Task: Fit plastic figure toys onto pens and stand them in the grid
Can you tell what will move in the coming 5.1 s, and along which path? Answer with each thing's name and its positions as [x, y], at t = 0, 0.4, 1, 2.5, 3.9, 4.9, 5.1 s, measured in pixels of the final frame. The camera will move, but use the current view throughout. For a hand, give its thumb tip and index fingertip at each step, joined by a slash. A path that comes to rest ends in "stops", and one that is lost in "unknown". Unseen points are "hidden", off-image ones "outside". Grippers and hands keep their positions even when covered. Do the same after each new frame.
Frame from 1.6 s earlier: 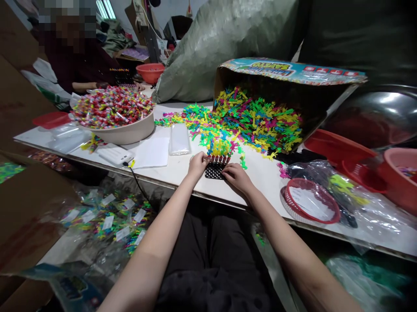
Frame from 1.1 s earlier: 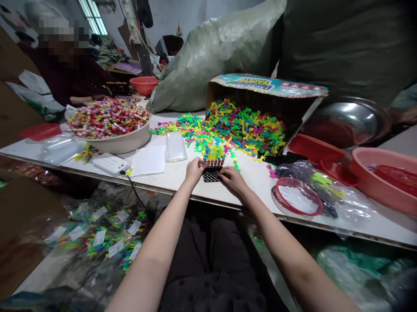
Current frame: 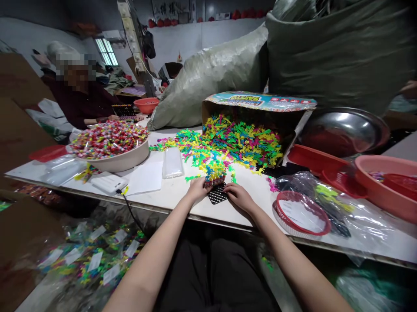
right hand: [228, 192]/[222, 193] [228, 192]/[223, 192] [230, 185]/[226, 181] [222, 183]/[222, 182] [238, 180]/[234, 172] [235, 178]/[231, 177] [235, 178]/[231, 177]

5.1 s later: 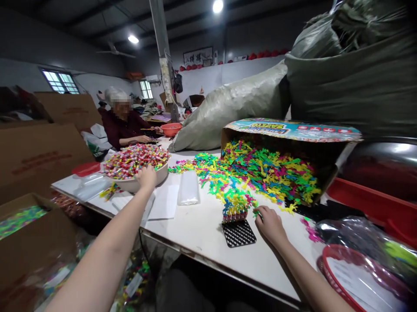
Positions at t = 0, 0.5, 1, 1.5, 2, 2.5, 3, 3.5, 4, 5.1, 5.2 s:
green plastic figure with yellow head: hidden [156, 168] [152, 167] [147, 164] [142, 212] outside hidden hidden hidden hidden hidden
green plastic figure with yellow head: [257, 211] [256, 212] [257, 211] [262, 215] [305, 306] hidden hidden outside outside outside outside
right hand: [258, 215]/[253, 212] [258, 216]/[254, 213] [259, 216]/[255, 212] [260, 217]/[260, 215] outside unknown

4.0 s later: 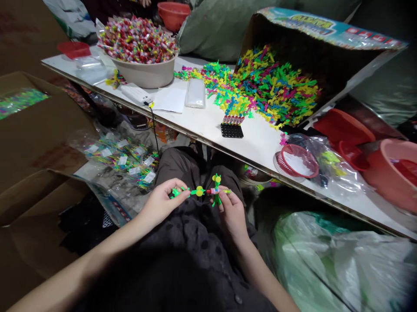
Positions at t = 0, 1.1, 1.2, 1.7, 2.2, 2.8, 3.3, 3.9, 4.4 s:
green plastic figure with yellow head: [188, 192] [188, 192] [189, 192] [189, 193] [189, 196] [189, 197] [192, 197] [190, 200] [193, 204]
small red and pink pen with yellow tip: [217, 192] [215, 191] [215, 191] [215, 191] [217, 194] [214, 196] [215, 197] [212, 199] [212, 202]
left hand: [190, 192]/[186, 193] [190, 192]/[187, 193] [190, 192]/[188, 193] [191, 193]/[187, 195] [190, 195]/[186, 198] [191, 198]/[189, 199] [198, 198]/[199, 197] [198, 202]/[198, 199] [201, 205]/[198, 204]
right hand: [219, 191]/[215, 191] [217, 191]/[213, 189] [217, 191]/[213, 189] [217, 190]/[213, 190] [218, 192]/[214, 194] [214, 195]/[212, 200] [215, 196]/[212, 200] [212, 197]/[211, 202] [213, 201]/[212, 204]

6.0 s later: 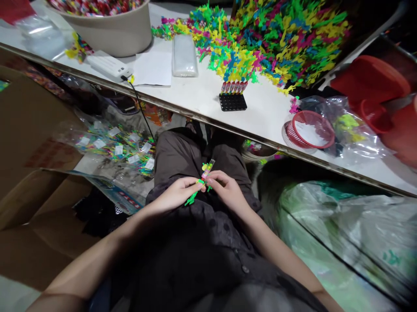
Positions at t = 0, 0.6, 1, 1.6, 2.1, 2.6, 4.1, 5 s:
green plastic figure with yellow head: [194, 193] [194, 194] [194, 196] [200, 208] [205, 162] [188, 73] [223, 46] hidden
green plastic figure with yellow head: [207, 172] [227, 168] [260, 173] [220, 174] [212, 161] [232, 133] [265, 81] [261, 85]
small red and pink pen with yellow tip: [207, 171] [207, 168] [209, 169] [217, 185] [211, 137] [206, 94] hidden hidden
left hand: [204, 185]/[205, 192] [204, 184]/[204, 189] [206, 186]/[206, 191] [212, 197]/[212, 205] [209, 171]/[210, 161] [210, 94]/[211, 96] [228, 85]/[217, 63] [229, 98]/[217, 80]
right hand: [208, 180]/[205, 182] [225, 173]/[225, 176] [263, 168]/[263, 171] [225, 172]/[219, 179] [210, 161]/[207, 165] [243, 124]/[239, 136] [254, 87]/[257, 86] [245, 94]/[247, 92]

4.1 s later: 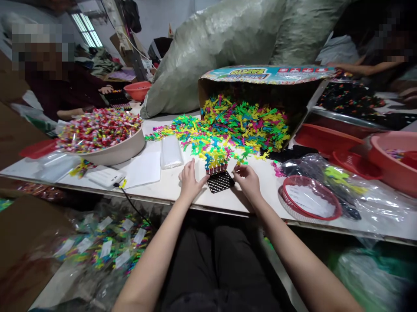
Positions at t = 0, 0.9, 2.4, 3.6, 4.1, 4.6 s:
green plastic figure with yellow head: [240, 159] [239, 161] [239, 161] [239, 161] [239, 161] [224, 213]
left hand: [209, 176]/[195, 160] [214, 183]/[200, 167] [214, 184]/[203, 171] unknown
right hand: [233, 173]/[235, 170] [227, 177]/[229, 174] [228, 177]/[230, 176] [235, 170]/[237, 165] [237, 169]/[240, 167] [226, 217]/[223, 214]

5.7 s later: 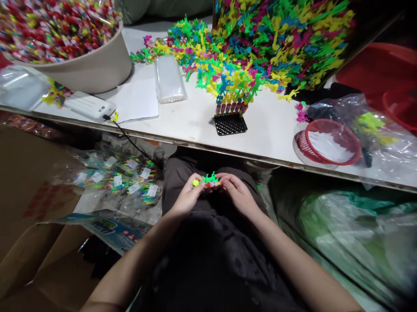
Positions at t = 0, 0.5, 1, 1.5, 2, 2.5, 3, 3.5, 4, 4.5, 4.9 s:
green plastic figure with yellow head: [207, 180] [162, 208] [180, 250] outside [218, 290] [218, 292] [219, 294] [218, 281] [224, 271] [267, 126] [292, 94]
small red and pink pen with blue tip: [213, 185] [231, 201] [290, 251] [293, 307] [245, 258] [242, 263] [237, 256] [236, 260] [241, 247] [274, 153] [268, 119]
left hand: [206, 183]/[203, 185] [165, 197]/[169, 204] unknown
right hand: [222, 181]/[219, 184] [239, 200]/[241, 198] [284, 259]/[275, 242] outside/[287, 287] [244, 261]/[242, 249] [237, 271]/[235, 255] [236, 261]/[234, 247] [231, 264]/[231, 250] [234, 262]/[235, 244] [269, 156]/[263, 153] [265, 125]/[260, 122]

